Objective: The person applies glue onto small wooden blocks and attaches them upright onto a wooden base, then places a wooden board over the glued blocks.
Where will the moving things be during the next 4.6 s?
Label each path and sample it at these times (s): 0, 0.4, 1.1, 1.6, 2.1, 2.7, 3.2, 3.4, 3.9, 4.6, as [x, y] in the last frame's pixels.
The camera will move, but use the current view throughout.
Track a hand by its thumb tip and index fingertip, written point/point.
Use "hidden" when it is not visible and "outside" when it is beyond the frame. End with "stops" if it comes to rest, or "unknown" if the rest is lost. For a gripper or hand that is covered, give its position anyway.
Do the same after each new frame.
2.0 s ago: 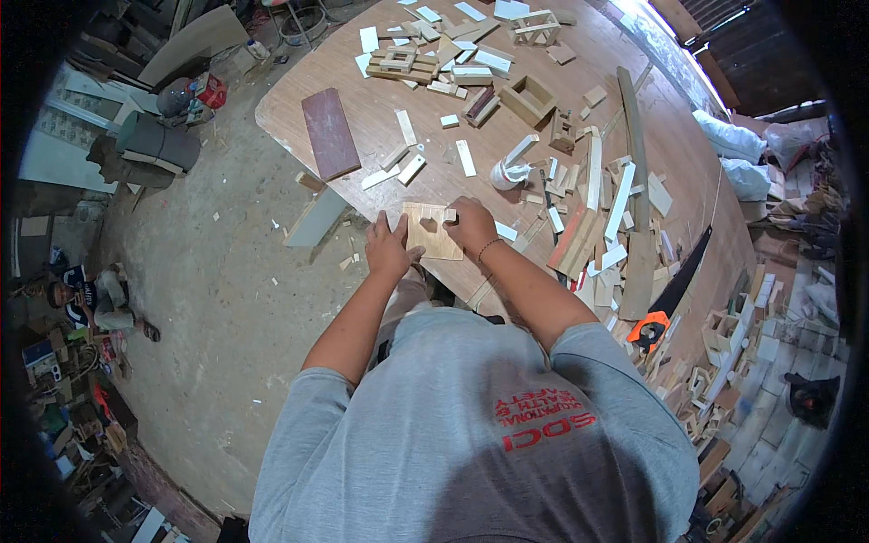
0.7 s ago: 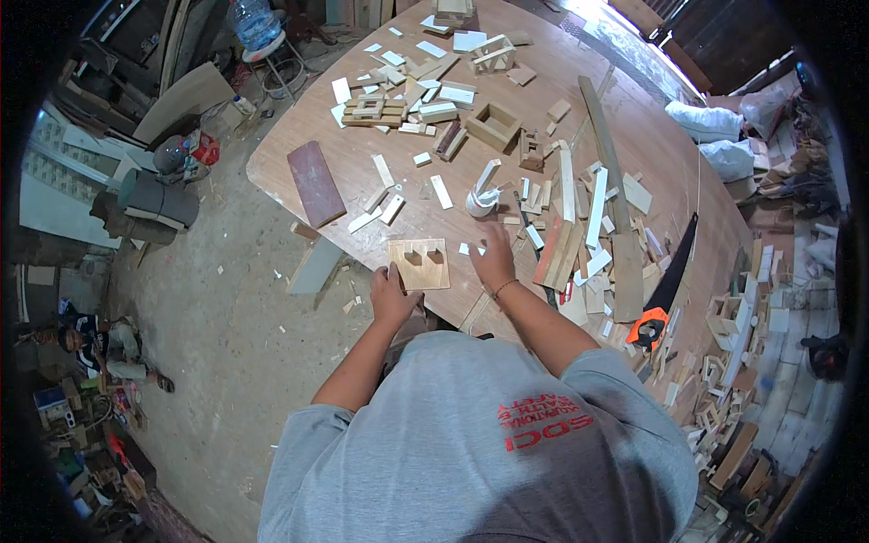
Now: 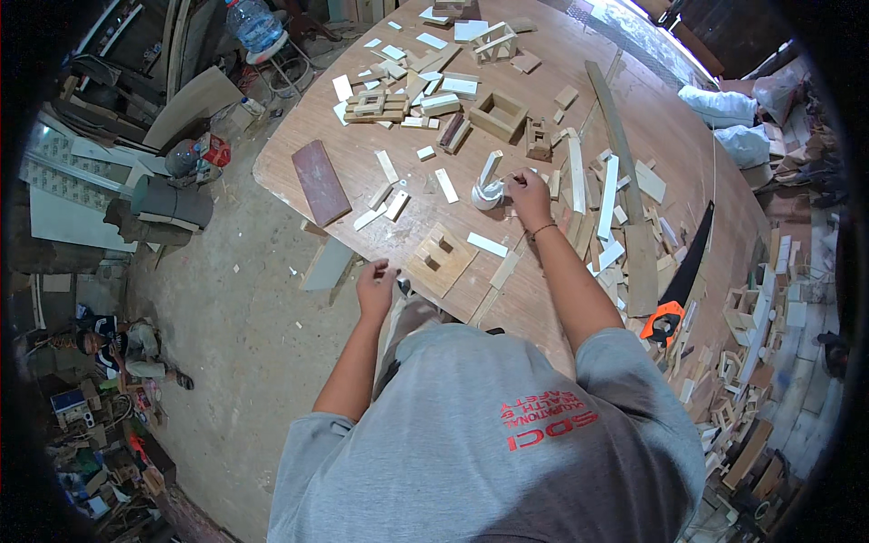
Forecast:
small white-faced wooden block: [396, 205] [401, 204] [402, 210] [349, 210] [357, 221] [404, 224] [403, 206] [402, 206] [403, 202] [410, 218]
glue-coated applicator stick: [498, 187] [506, 193] [471, 207] [399, 216] [414, 236] [463, 229] [446, 230] [443, 232] [454, 223] [500, 199]
left hand: [393, 271]/[386, 261] [405, 219]/[396, 201] [402, 229]/[403, 205] [360, 228]/[346, 202] [369, 240]/[358, 210] [408, 251]/[403, 217] [410, 233]/[396, 201] [407, 228]/[395, 200] [407, 227]/[395, 201] [413, 230]/[417, 213]
right hand: [507, 181]/[512, 178] [515, 188]/[516, 193] [495, 227]/[498, 227] [414, 249]/[419, 243] [429, 271]/[433, 267] [475, 271]/[477, 271] [458, 274]/[459, 274] [463, 266]/[464, 265] [469, 252]/[472, 254] [505, 205]/[513, 185]

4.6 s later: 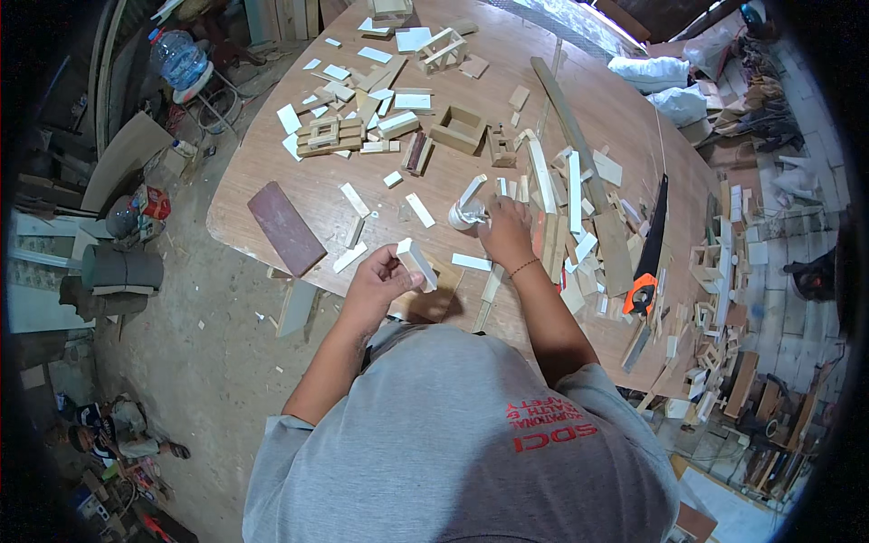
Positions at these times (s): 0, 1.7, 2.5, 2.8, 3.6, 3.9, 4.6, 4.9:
small white-faced wooden block: [417, 265] [461, 272] [448, 279] stops
small white-faced wooden block: [354, 232] [354, 232] [354, 232] [354, 232] [354, 232] [354, 232] [362, 230] [355, 252]
left hand: [421, 275]/[416, 254] [383, 285]/[376, 271] unknown
right hand: [487, 221]/[491, 201] [453, 278]/[460, 268] [446, 284]/[449, 273] [445, 283]/[448, 273] [443, 285]/[448, 275] [443, 286]/[447, 271] [487, 232]/[497, 206] [484, 224]/[486, 213]

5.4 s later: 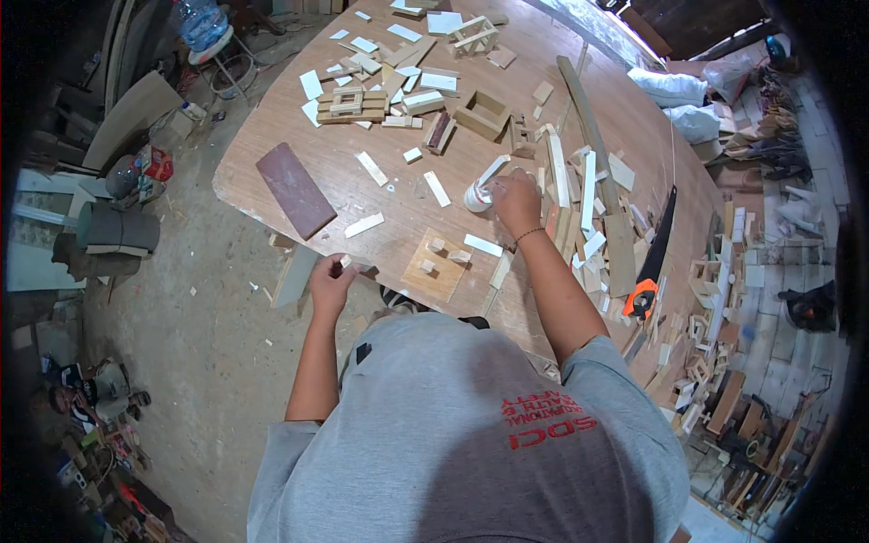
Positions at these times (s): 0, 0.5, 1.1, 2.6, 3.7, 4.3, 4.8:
small white-faced wooden block: [344, 263] [376, 305] [520, 313] [559, 318] [572, 330] [575, 333] [560, 335]
glue-coated applicator stick: [489, 191] [513, 189] [583, 302] [599, 327] [590, 346] [593, 364] [586, 360]
left hand: [355, 268]/[346, 258] [374, 305]/[368, 300] [507, 318]/[505, 300] [553, 328]/[541, 306] [562, 345]/[545, 309] [563, 338]/[555, 315] [546, 332]/[544, 316]
right hand: [493, 189]/[492, 185] [535, 193]/[531, 192] [598, 321]/[604, 317] [605, 340]/[624, 348] [605, 339]/[595, 342] [606, 350]/[596, 352] [602, 345]/[594, 348]

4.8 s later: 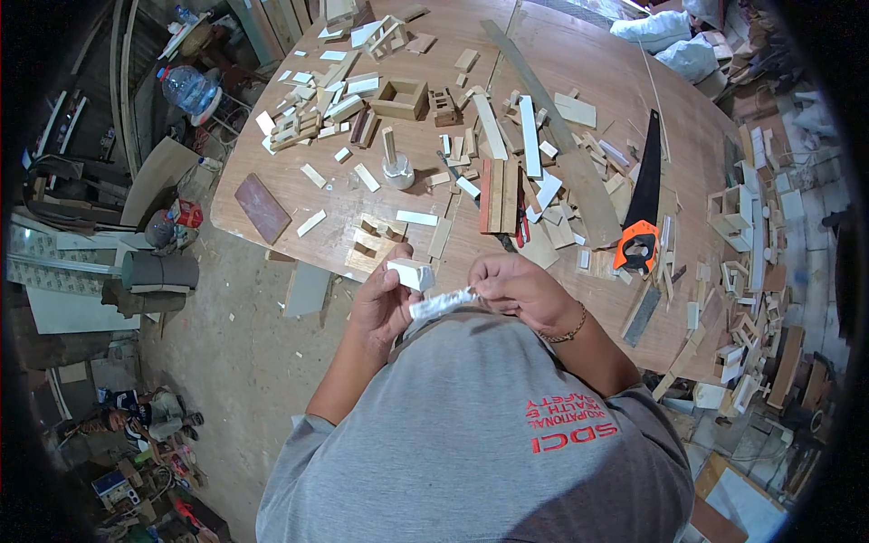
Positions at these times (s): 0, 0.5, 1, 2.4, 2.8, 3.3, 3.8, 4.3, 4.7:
small white-faced wooden block: [410, 274] [377, 289] [370, 309] [369, 274] [369, 275] [367, 285] [388, 258] [393, 247] [391, 244]
glue-coated applicator stick: [445, 301] [463, 187] [428, 164] [449, 185] [416, 164] [402, 168] stops
left hand: [389, 272]/[401, 259] [374, 286]/[371, 275] [372, 308]/[365, 302] [375, 281]/[369, 269] [375, 282]/[371, 270] [360, 286]/[360, 273] [379, 269]/[395, 260] [364, 353]/[368, 350] [376, 377]/[379, 375]
right hand: [481, 283]/[477, 291] [480, 195]/[478, 204] [444, 169]/[443, 177] [471, 195]/[468, 199] [425, 164]/[431, 161] [406, 168]/[401, 155] [388, 273]/[394, 259] [390, 257]/[395, 249] [388, 257]/[396, 248]

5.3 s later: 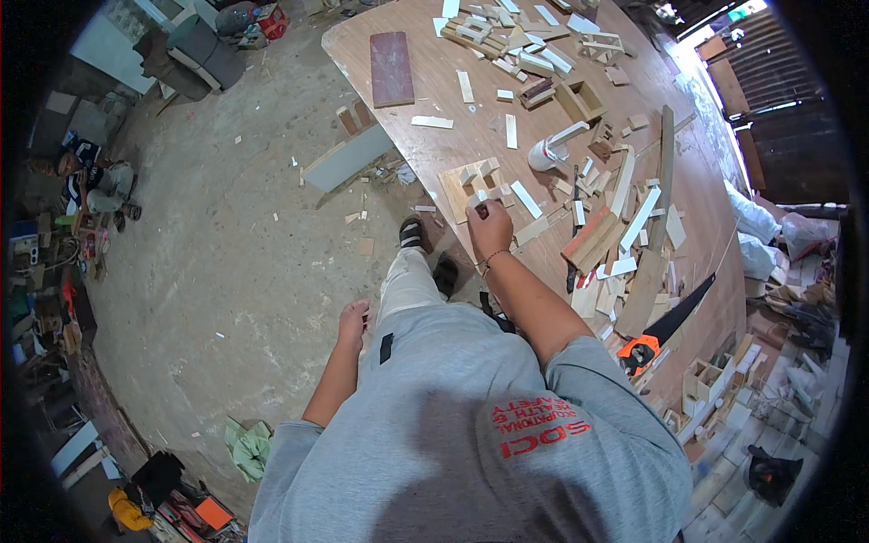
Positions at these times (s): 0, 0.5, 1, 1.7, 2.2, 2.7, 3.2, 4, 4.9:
small white-faced wooden block: [479, 200] [473, 235] [490, 242] [517, 250] [551, 268] [542, 251] [535, 272] [565, 257] [463, 165]
left hand: [364, 302]/[367, 303] [423, 248]/[423, 245] [490, 249]/[491, 244] [509, 259]/[507, 244] [521, 273]/[518, 252] [506, 300]/[503, 284] [500, 300]/[500, 283] [540, 277]/[551, 233] [460, 159]/[475, 159]
right hand: [470, 209]/[480, 210] [468, 254]/[468, 249] [479, 265]/[476, 258] [508, 264]/[507, 251] [548, 274]/[560, 268] [545, 248]/[550, 246] [536, 280]/[542, 274] [585, 252]/[556, 248] [559, 177]/[571, 167]

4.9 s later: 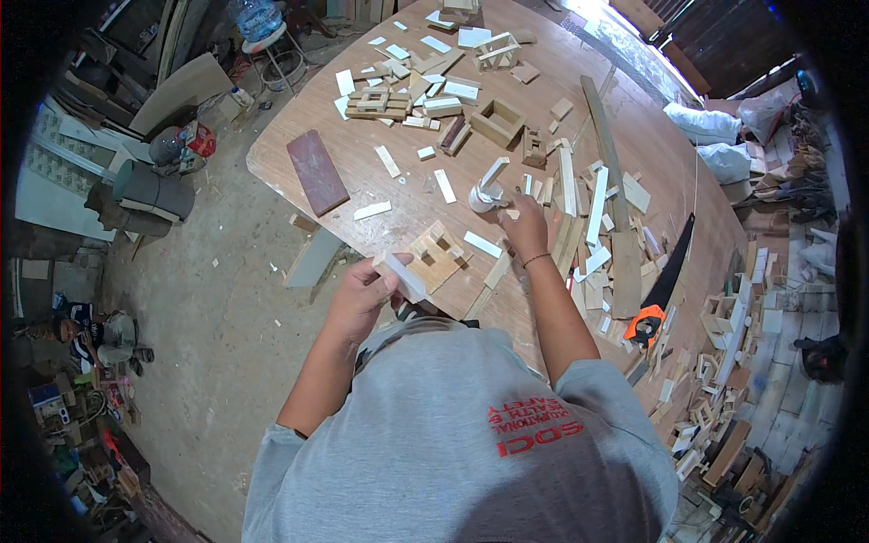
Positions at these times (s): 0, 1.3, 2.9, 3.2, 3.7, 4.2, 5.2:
small white-faced wooden block: [401, 277] [404, 220] [404, 254] [408, 262] stops
glue-coated applicator stick: [496, 202] [458, 220] [427, 229] [426, 225] [399, 246] [405, 234] [423, 231]
left hand: [394, 277]/[410, 262] [404, 240]/[394, 214] [401, 275]/[392, 247] [405, 285]/[402, 252] [403, 281]/[404, 252] stops
right hand: [504, 211]/[512, 196] [490, 262]/[500, 253] [470, 272]/[472, 267] [469, 267]/[468, 261] [453, 278]/[448, 267] [450, 274]/[446, 267] [459, 250]/[461, 248]

